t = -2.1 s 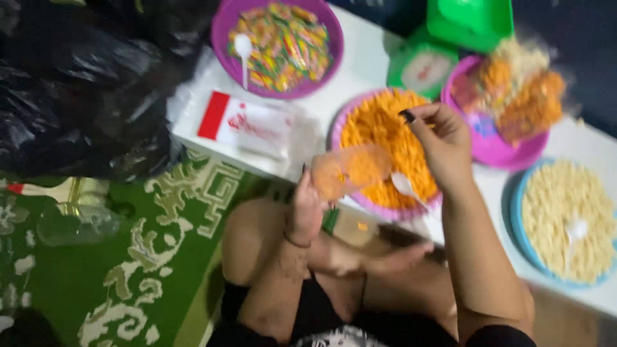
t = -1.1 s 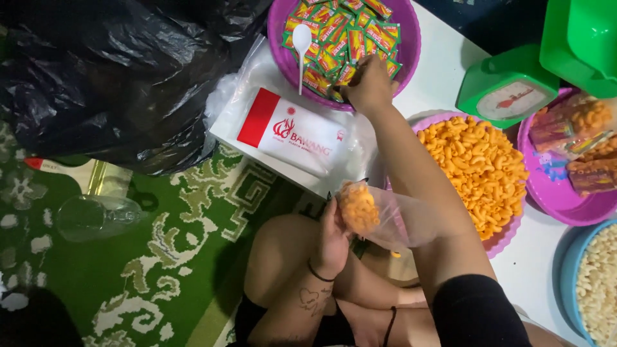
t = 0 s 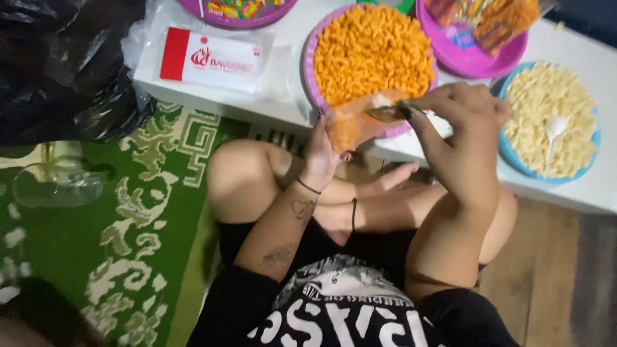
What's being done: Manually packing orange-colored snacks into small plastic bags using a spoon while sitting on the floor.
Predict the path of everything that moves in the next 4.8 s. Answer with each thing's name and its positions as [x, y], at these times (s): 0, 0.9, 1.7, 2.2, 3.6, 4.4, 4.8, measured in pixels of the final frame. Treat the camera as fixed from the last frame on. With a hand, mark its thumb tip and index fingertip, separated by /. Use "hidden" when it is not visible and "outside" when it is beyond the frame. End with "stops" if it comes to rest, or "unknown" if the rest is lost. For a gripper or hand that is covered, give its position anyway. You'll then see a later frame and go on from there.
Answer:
clear plastic bag of orange snacks: [362, 120] [359, 114] [358, 115] [345, 138] [325, 127] [319, 82] [333, 78]
white plastic spoon: [383, 106] [383, 106] [383, 106] [383, 106] [383, 106] [376, 129] [392, 84]
small green and yellow sachet: [385, 114] [343, 127] [342, 128] hidden hidden hidden hidden
left hand: [321, 117]/[345, 114] [321, 112]/[347, 120] [320, 109]/[346, 119] [325, 106]/[352, 116] [308, 132]/[340, 144] [296, 80]/[319, 85] [307, 71]/[330, 84]
right hand: [405, 116]/[409, 108] [376, 96]/[361, 115] [366, 125]/[353, 113] [364, 136]/[368, 121] [504, 194]/[511, 198] [401, 145]/[413, 141] [415, 78]/[410, 81]

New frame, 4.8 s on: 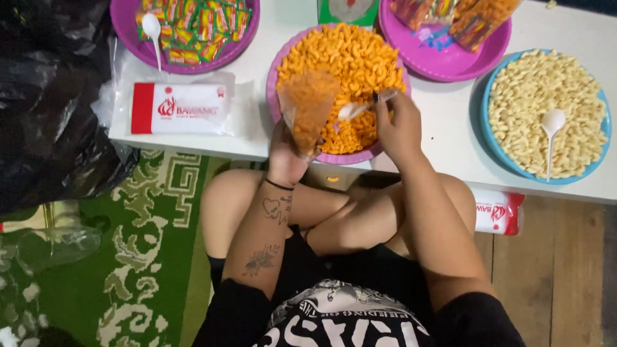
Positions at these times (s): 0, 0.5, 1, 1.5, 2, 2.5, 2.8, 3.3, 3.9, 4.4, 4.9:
clear plastic bag of orange snacks: [308, 111] [296, 112] [301, 107] [301, 107] [300, 106] [300, 107] [300, 107] [300, 108] [321, 116] [332, 124] [331, 125]
white plastic spoon: [362, 108] [362, 101] [363, 101] [362, 102] [367, 88] [365, 91] [356, 94] [358, 94] [401, 80] [354, 108] [348, 110]
left hand: [282, 110]/[306, 117] [273, 109]/[294, 116] [271, 108]/[297, 114] [270, 108]/[298, 112] [270, 108]/[298, 113] [269, 107]/[296, 113] [271, 109]/[297, 113] [269, 107]/[297, 112] [294, 119]/[308, 107] [294, 115]/[328, 128] [295, 113]/[326, 129]
right hand: [380, 100]/[377, 102] [378, 98]/[373, 99] [388, 93]/[380, 96] [386, 96]/[377, 97] [398, 83]/[391, 86] [383, 93]/[375, 94] [371, 96]/[365, 92] [381, 92]/[373, 91] [450, 75]/[444, 75] [372, 97]/[367, 105] [363, 101]/[360, 109]

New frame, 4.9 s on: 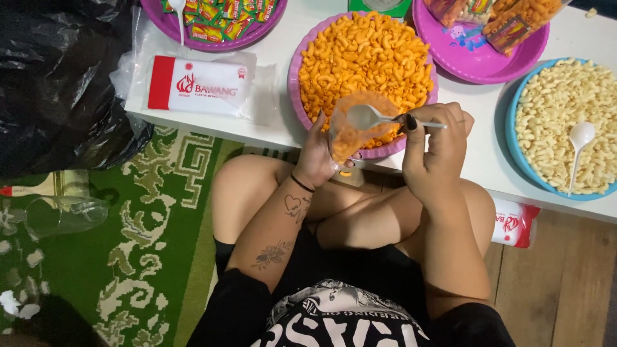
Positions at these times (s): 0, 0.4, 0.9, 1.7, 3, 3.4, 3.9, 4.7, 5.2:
clear plastic bag of orange snacks: [358, 125] [356, 124] [356, 125] [321, 104] [325, 103] [342, 108] [355, 129] [357, 127] [332, 113]
white plastic spoon: [388, 120] [387, 120] [383, 123] [387, 115] [385, 114] [447, 107] [422, 116] [411, 124] [414, 115]
left hand: [320, 108]/[351, 129] [317, 108]/[351, 128] [317, 109]/[352, 127] [284, 103]/[316, 109] [285, 102]/[320, 109] [302, 110]/[325, 106] [318, 118]/[350, 120] [312, 113]/[347, 121] [288, 106]/[323, 112]
right hand: [410, 114]/[402, 120] [408, 120]/[402, 124] [397, 124]/[389, 125] [407, 108]/[400, 111] [418, 104]/[409, 107] [497, 106]/[492, 107] [470, 111]/[466, 108] [453, 118]/[438, 125] [446, 104]/[441, 108]

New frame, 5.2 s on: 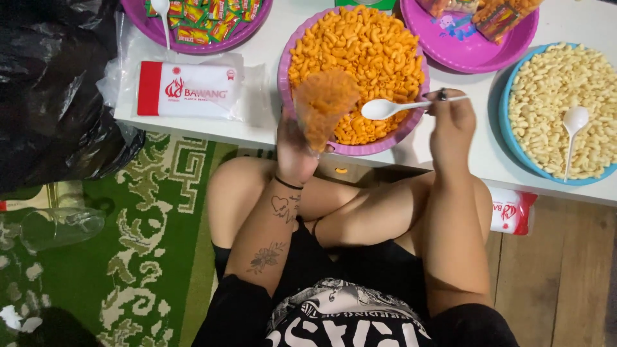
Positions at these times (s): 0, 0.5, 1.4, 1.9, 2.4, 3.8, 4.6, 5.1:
clear plastic bag of orange snacks: [323, 108] [321, 107] [323, 105] [322, 104] [335, 111] [352, 122] [327, 109] [323, 101]
white plastic spoon: [406, 106] [381, 105] [376, 109] [376, 107] [419, 96] [379, 122] [391, 99] [377, 106]
small green and yellow sachet: hidden hidden hidden hidden [307, 126] [325, 130] hidden hidden
left hand: [277, 103]/[314, 108] [276, 104]/[311, 108] [277, 105]/[314, 109] [275, 104]/[313, 108] [290, 107]/[319, 114] [309, 115]/[338, 115] [285, 107]/[311, 109] [277, 101]/[307, 107]
right hand: [438, 94]/[434, 97] [406, 99]/[397, 101] [404, 100]/[393, 102] [404, 98]/[392, 101] [459, 88]/[454, 94] [399, 126]/[397, 126] [418, 101]/[414, 102] [402, 103]/[398, 105]

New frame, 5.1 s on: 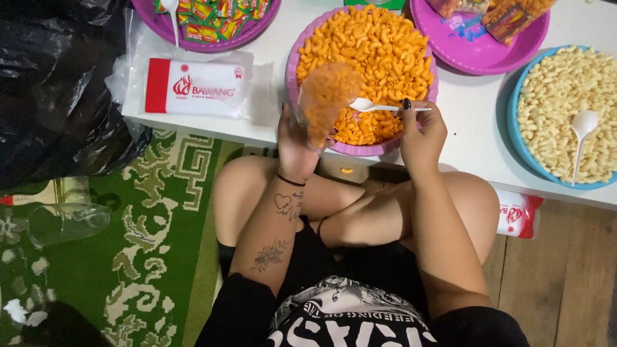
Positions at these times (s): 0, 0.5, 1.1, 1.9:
clear plastic bag of orange snacks: [328, 102] [328, 103] [328, 103] [343, 109]
white plastic spoon: [382, 108] [383, 104] [383, 106] [436, 105]
left hand: [282, 102]/[312, 108] [283, 102]/[313, 108] [282, 104]/[313, 107] [295, 108]/[320, 104]
right hand: [407, 105]/[403, 107] [404, 105]/[400, 107] [409, 105]/[405, 108] [486, 110]/[486, 111]

